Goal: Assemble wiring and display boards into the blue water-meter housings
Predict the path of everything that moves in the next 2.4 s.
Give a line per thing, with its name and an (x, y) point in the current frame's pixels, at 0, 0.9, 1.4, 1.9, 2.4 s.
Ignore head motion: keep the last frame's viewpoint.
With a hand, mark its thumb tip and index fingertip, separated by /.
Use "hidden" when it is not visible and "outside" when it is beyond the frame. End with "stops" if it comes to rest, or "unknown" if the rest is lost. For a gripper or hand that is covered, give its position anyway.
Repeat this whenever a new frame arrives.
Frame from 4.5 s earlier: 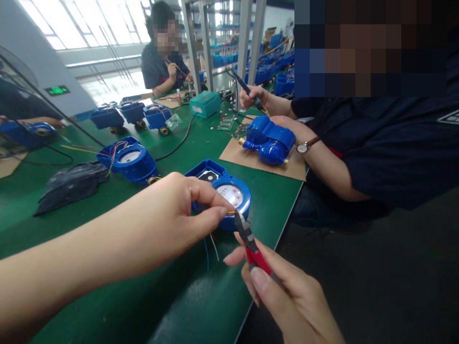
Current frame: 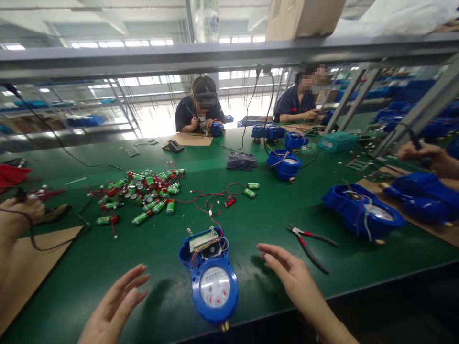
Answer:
red battery lead with white connector: (210, 205) (210, 200) (206, 200) (198, 209) (198, 209)
left hand: (140, 275)/(146, 264) (212, 207)/(216, 213) (209, 200)/(208, 207) (183, 213)/(186, 211) (196, 254)/(203, 251)
right hand: (264, 251)/(256, 245) (207, 213)/(207, 227) (208, 214)/(209, 227) (214, 221)/(212, 219) (210, 245)/(211, 245)

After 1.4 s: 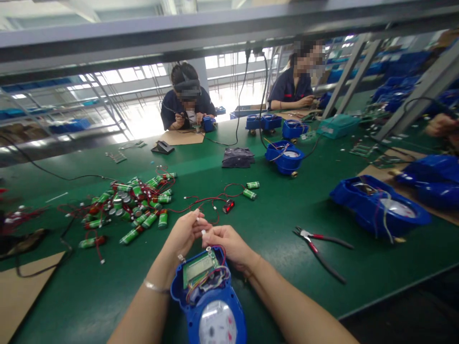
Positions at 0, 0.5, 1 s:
red battery lead with white connector: (201, 210) (193, 220) (193, 220)
left hand: (204, 210)/(204, 218) (174, 233)/(179, 226) (192, 287)/(202, 272)
right hand: (202, 233)/(206, 246) (210, 243)/(208, 236) (208, 273)/(210, 266)

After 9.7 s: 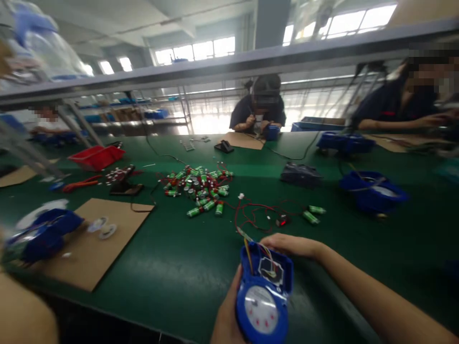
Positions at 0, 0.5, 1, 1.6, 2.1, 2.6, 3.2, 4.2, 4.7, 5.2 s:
blue water meter with display board: (263, 291) (270, 306) (269, 300) (278, 303) (279, 312) (279, 312) (279, 308) (281, 301) stops
green LCD display board: (246, 236) (237, 245) (238, 244) (261, 259) (270, 270) (272, 264) (267, 268) stops
red battery lead with white connector: (257, 218) (257, 218) (257, 218) (257, 218) (257, 218) (257, 218) (257, 218) (257, 218) (255, 225) (271, 226)
left hand: (272, 332)/(254, 275) outside/(237, 278) (246, 249)/(242, 238) (258, 264)/(256, 239) (270, 285)/(258, 234) (271, 286)/(254, 239) (264, 265)/(259, 255) (233, 225)/(231, 221) (251, 229)/(251, 234) (272, 230)/(271, 232)
right hand: (270, 232)/(271, 245) (289, 246)/(281, 248) outside/(261, 332) (296, 318)/(295, 287) (291, 280)/(287, 293) (290, 272)/(284, 282) (283, 275)/(285, 261) (298, 234)/(288, 226) (281, 232)/(277, 242) (271, 240)/(273, 246)

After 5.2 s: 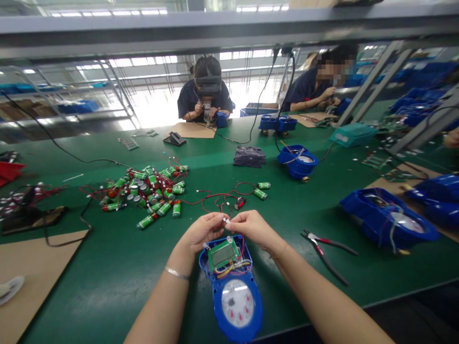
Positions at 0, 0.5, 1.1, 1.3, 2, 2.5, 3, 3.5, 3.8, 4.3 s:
blue water meter with display board: (233, 289) (233, 289) (233, 289) (233, 289) (233, 289) (233, 289) (245, 292) (251, 290) (249, 286) (251, 284)
left hand: (226, 216)/(226, 217) (227, 216)/(226, 218) (225, 214)/(224, 216) (224, 214)/(222, 215) (225, 220)/(223, 221) (213, 219)/(219, 215) (202, 257)/(212, 257) (203, 252)/(208, 242) (201, 252)/(205, 243) (204, 251)/(208, 242)
right hand: (226, 226)/(229, 230) (228, 225)/(230, 230) (226, 221)/(227, 227) (227, 219)/(228, 227) (227, 223)/(229, 229) (236, 217)/(231, 228) (238, 233)/(242, 250) (236, 239)/(233, 244) stops

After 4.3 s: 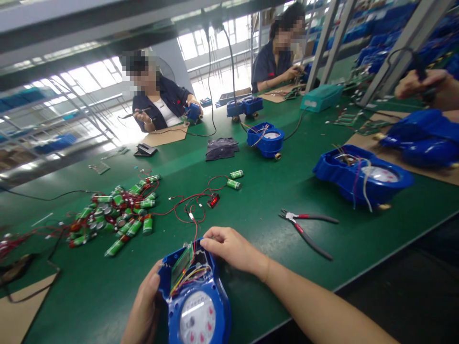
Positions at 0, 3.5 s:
blue water meter with display board: (194, 298) (188, 285)

